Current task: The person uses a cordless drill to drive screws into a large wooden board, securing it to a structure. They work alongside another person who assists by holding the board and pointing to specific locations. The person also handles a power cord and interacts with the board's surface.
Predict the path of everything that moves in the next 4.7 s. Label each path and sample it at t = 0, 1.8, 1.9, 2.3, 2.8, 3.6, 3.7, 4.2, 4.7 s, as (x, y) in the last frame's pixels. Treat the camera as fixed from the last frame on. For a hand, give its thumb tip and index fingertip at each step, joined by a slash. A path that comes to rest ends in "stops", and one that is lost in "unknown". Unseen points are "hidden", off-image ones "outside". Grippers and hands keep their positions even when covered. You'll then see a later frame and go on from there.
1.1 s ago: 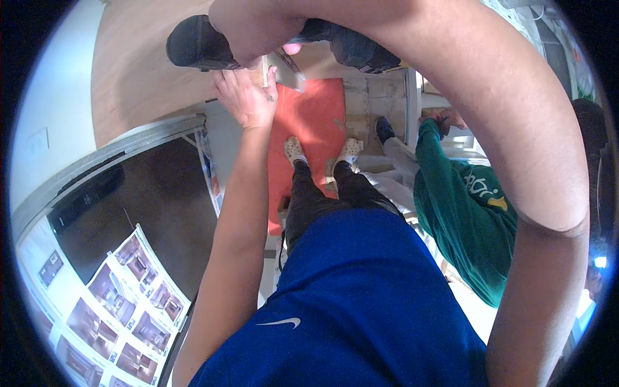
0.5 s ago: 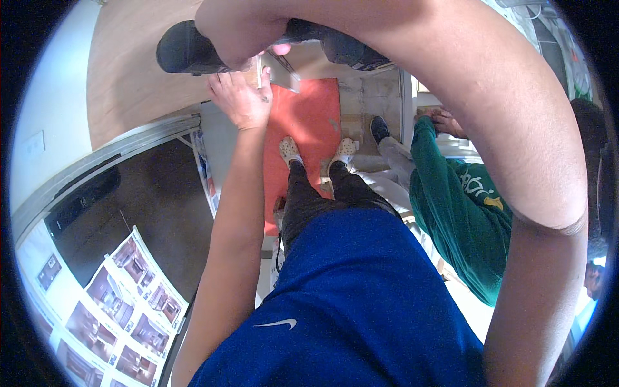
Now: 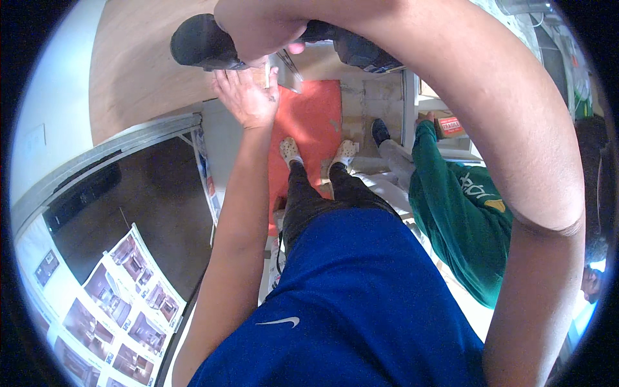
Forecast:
black and gray cordless drill: (295, 33) (283, 21) (284, 21) (282, 20) (271, 18) (257, 20) (256, 21) (260, 20) (272, 6)
left hand: (277, 68)/(243, 59) (277, 68)/(241, 63) (277, 68)/(241, 64) (276, 69)/(243, 58) (271, 69)/(247, 58) (280, 80)/(244, 52) (281, 81)/(243, 54) (287, 79)/(240, 49) (288, 81)/(239, 50)
right hand: (253, 49)/(248, 43) (269, 42)/(276, 40) (269, 42)/(276, 40) (267, 47)/(274, 40) (265, 55)/(272, 41) (257, 58)/(272, 32) (256, 59)/(271, 33) (266, 41)/(272, 33) (265, 30)/(272, 23)

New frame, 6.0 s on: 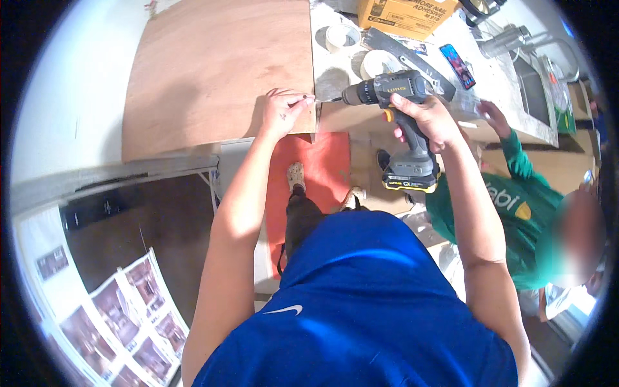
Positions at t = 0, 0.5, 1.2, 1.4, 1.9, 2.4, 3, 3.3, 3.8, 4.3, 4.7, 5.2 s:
black and gray cordless drill: (401, 114) (386, 99) (379, 94) (378, 92) (372, 87) (355, 83) (337, 97) (391, 89) (379, 87) (352, 77) (362, 76) (357, 74)
left hand: (308, 99)/(311, 97) (324, 98)/(320, 98) (323, 98)/(322, 94) (323, 99)/(320, 96) (324, 103)/(320, 99) (322, 104)/(321, 102) (322, 110)/(324, 106) (325, 105)/(326, 101) (322, 96)/(325, 94) (321, 101)/(318, 99) (322, 97)/(319, 97) (323, 99)/(313, 100)
right hand: (389, 96)/(388, 103) (355, 77)/(370, 89) (342, 79)/(367, 89) (339, 80)/(366, 87) (335, 79)/(363, 83) (333, 97)/(359, 85) (346, 113)/(353, 101) (365, 96)/(372, 94) (358, 94)/(374, 93) (339, 94)/(356, 76) (347, 92)/(364, 77) (341, 92)/(360, 84)

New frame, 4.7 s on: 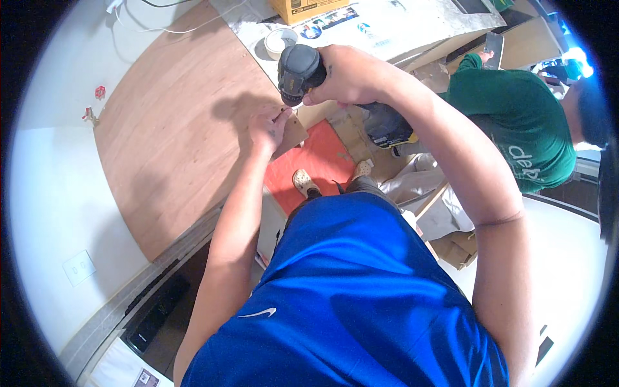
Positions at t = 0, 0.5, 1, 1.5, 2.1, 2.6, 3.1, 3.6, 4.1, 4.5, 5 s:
black and gray cordless drill: (314, 79) (309, 80) (307, 86) (308, 83) (294, 106) (294, 122) (291, 129) (291, 115) (293, 101) (292, 100) (286, 103)
small black screw: (279, 115) (280, 114) (284, 119) (287, 118) (286, 130) hidden hidden hidden hidden hidden hidden
left hand: (288, 111)/(285, 111) (290, 112)/(282, 118) (293, 115)/(291, 114) (294, 115)/(290, 115) (293, 128)/(294, 124) (292, 138)/(293, 134) (292, 141)/(292, 136) (292, 133)/(292, 128) (293, 125)/(293, 120) (294, 122)/(294, 118) (275, 157)/(266, 152)
right hand: (310, 103)/(316, 78) (305, 105)/(317, 87) (309, 112)/(314, 85) (310, 107)/(313, 81) (309, 132)/(298, 99) (309, 151)/(299, 116) (306, 156)/(297, 121) (308, 143)/(297, 108) (312, 126)/(298, 95) (311, 125)/(297, 94) (303, 131)/(297, 104)

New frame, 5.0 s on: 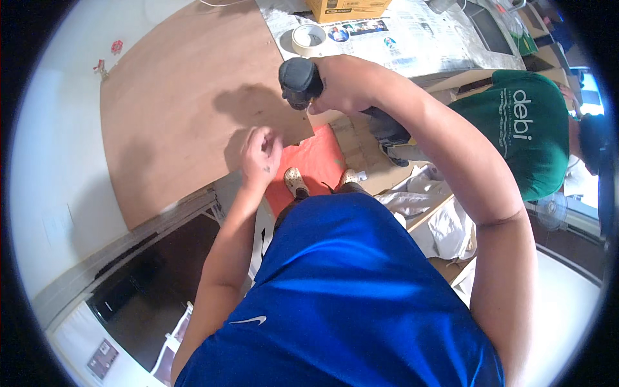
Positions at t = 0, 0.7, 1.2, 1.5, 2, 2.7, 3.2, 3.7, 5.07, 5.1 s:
black and gray cordless drill: (308, 84) (326, 87) (322, 88) (323, 90) (311, 94) (303, 91) (295, 88) stops
left hand: (281, 139)/(274, 132) (299, 132)/(268, 121) (295, 129)/(269, 119) (292, 133)/(269, 122) (294, 133)/(269, 121) (298, 128)/(271, 121) (301, 125)/(275, 116) stops
right hand: (319, 112)/(317, 88) (304, 114)/(310, 107) (299, 111)/(301, 106) (300, 105)/(301, 102) (311, 99)/(309, 98) (322, 87)/(296, 87) (320, 85)/(290, 88) (323, 79)/(306, 80) (320, 76)/(290, 81) (320, 77)/(290, 81)

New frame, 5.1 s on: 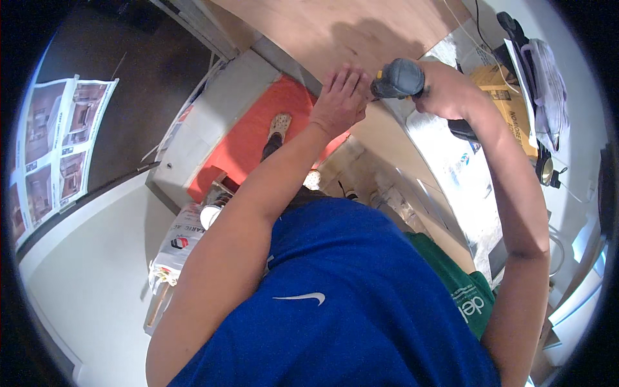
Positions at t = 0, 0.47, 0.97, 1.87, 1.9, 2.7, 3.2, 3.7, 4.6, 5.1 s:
black and gray cordless drill: (409, 82) (408, 85) (422, 90) (496, 197) (496, 192) (482, 188) (489, 180) stops
left hand: (361, 106)/(364, 75) (362, 105)/(367, 75) (365, 103)/(368, 76) (366, 108)/(371, 92) (365, 105)/(368, 94) (371, 103)/(374, 102) (370, 94)/(369, 92) (418, 19)/(424, 13) (428, 18)/(436, 9) (429, 16)/(435, 6)
right hand: (425, 103)/(408, 76) (424, 103)/(403, 74) (429, 111)/(417, 79) (497, 185)/(498, 187) (498, 180)/(499, 182) (481, 188)/(478, 192) (463, 186)/(471, 201) (402, 93)/(393, 109) (382, 22)/(382, 37) (351, 51)/(353, 67)

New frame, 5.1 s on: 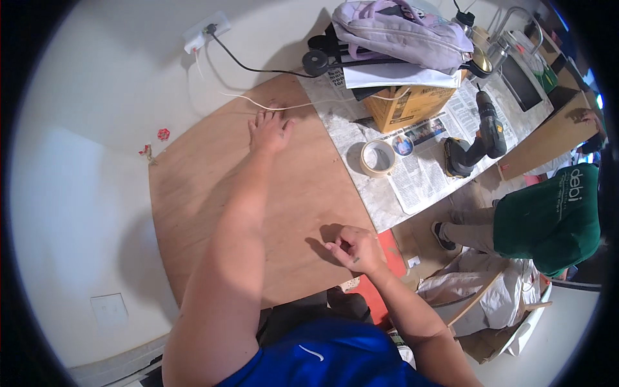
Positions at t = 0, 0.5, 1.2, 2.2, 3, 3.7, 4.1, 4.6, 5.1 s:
white charger with cable: (194, 44) (194, 44) (199, 42) (225, 100) (349, 132) (453, 122) stops
black power cord with plug: (247, 69) (247, 69) (247, 69) (247, 69) (247, 69) (247, 69) (247, 69) (247, 74) (340, 109)
left hand: (292, 121)/(279, 107) (295, 121)/(282, 107) (198, 35)/(214, 50) (223, 103)/(243, 99) (358, 136)/(360, 127) (454, 132)/(453, 122) (283, 78)/(281, 86) (209, 37)/(221, 44) (363, 121)/(357, 125)

